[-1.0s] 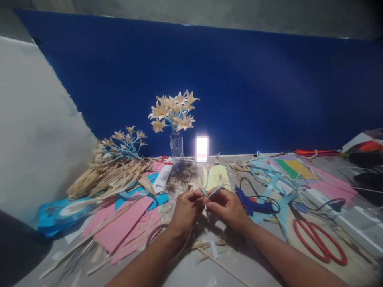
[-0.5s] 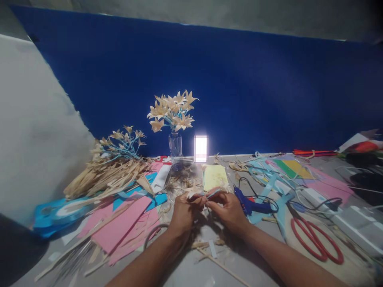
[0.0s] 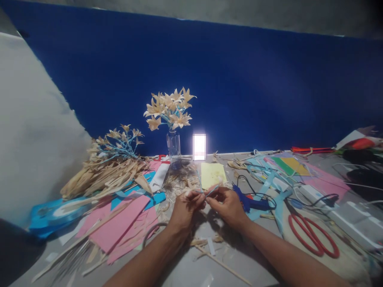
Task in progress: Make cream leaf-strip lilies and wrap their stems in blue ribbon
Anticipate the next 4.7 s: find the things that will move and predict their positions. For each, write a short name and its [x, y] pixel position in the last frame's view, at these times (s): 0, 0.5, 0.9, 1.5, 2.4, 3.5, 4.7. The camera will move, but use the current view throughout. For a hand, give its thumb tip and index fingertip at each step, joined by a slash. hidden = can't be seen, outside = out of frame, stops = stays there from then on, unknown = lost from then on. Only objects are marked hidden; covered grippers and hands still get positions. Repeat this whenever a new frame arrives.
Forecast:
cream lily sprig with blue-wrapped stems: [206, 193] [209, 196] [212, 192] [211, 199] [208, 191] [213, 191] [212, 192]
left hand: [208, 196]/[205, 198] [210, 203]/[210, 199] [215, 203]/[209, 209] [213, 205]/[218, 215] [215, 198]/[213, 208] [214, 200]/[214, 207] [212, 203]/[211, 214]
right hand: [207, 199]/[205, 198] [207, 198]/[209, 198] [210, 198]/[212, 198] [212, 200]/[214, 198] [207, 198]/[208, 196] stops

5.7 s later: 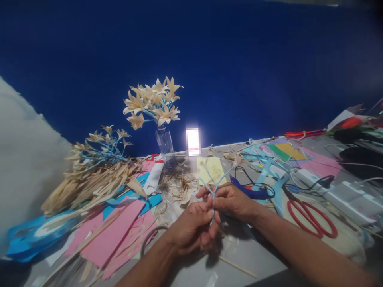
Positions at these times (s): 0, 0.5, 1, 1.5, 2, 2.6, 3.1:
cream lily sprig with blue-wrapped stems: [214, 194] [213, 184] [218, 184] [216, 182] stops
left hand: [214, 209]/[216, 219] [208, 199]/[211, 207] [211, 213]/[220, 221] [214, 205]/[214, 213] [216, 204]/[213, 216] [214, 203]/[214, 215] [218, 204]/[219, 213]
right hand: [212, 202]/[208, 208] [208, 190]/[210, 197] [214, 194]/[213, 201] [211, 187]/[217, 198] [216, 192]/[209, 194] [214, 189]/[210, 190] [210, 188]/[214, 199]

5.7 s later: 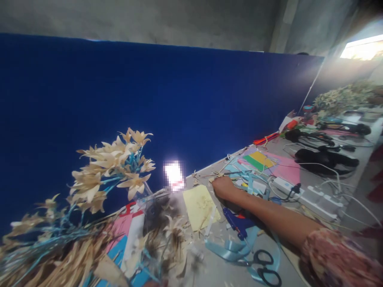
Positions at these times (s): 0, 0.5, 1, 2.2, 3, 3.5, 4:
cream lily sprig with blue-wrapped stems: hidden hidden [163, 274] [187, 266] stops
single cream lily on thin stem: [209, 180] [213, 182] [215, 206] [196, 241] [202, 230] [202, 231] [203, 237]
right hand: [213, 192]/[213, 185] [218, 182]/[217, 185] [220, 203]/[218, 208] [199, 251]/[202, 250] [199, 261]/[201, 262] [199, 255]/[200, 257] [200, 259]/[200, 263]

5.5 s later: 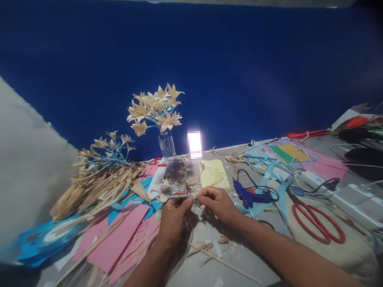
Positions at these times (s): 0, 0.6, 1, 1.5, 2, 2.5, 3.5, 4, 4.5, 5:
cream lily sprig with blue-wrapped stems: [186, 194] [187, 194] [185, 195] [185, 194] [191, 198] [195, 197] [195, 195] [196, 196] [195, 196] [196, 199]
single cream lily on thin stem: [198, 199] [199, 193] [205, 191] [205, 191] [204, 192] [205, 191] [211, 183] stops
left hand: [195, 196]/[189, 199] [198, 200]/[193, 201] [198, 198]/[194, 203] [196, 196]/[193, 203] [201, 203]/[197, 206] [203, 205]/[202, 207] [202, 203]/[199, 198] [203, 201]/[198, 204] stops
right hand: [197, 197]/[198, 199] [199, 196]/[199, 191] [210, 178]/[209, 185] [209, 180]/[210, 185] [212, 182]/[215, 184] [209, 184]/[212, 185] [203, 189]/[205, 192] [201, 195]/[205, 196] [201, 195]/[204, 196] [199, 197]/[202, 198]

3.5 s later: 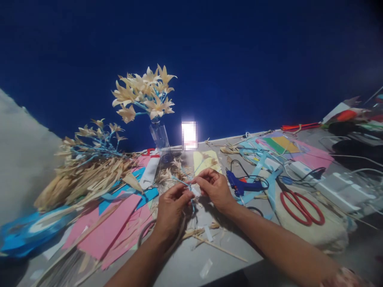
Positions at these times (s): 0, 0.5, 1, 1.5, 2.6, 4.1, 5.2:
cream lily sprig with blue-wrapped stems: [187, 184] [188, 185] [187, 185] [188, 189] [189, 191] [185, 196] [186, 199]
right hand: [195, 179]/[197, 181] [193, 184]/[197, 185] [193, 184]/[196, 185] [191, 186]/[195, 187] [196, 179]/[196, 183] [193, 186]/[193, 191] [192, 187]/[194, 193]

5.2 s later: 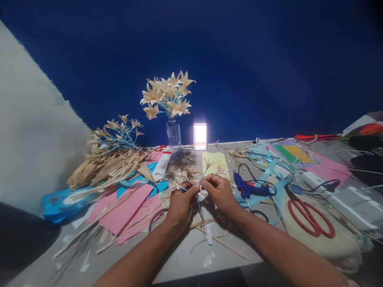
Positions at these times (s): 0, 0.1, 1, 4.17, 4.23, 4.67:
cream lily sprig with blue-wrapped stems: [194, 192] [194, 191] [195, 188] [175, 158] stops
single cream lily on thin stem: [209, 172] [210, 172] [211, 170] [246, 206] [247, 205] [221, 186]
left hand: [200, 185]/[198, 188] [200, 184]/[197, 189] [200, 182]/[198, 185] [171, 155]/[172, 155] [170, 155]/[172, 156] [178, 173]/[179, 176]
right hand: [201, 181]/[202, 187] [201, 181]/[202, 187] [200, 181]/[203, 184] [237, 225]/[237, 224] [237, 225]/[238, 224] [215, 202]/[217, 206]

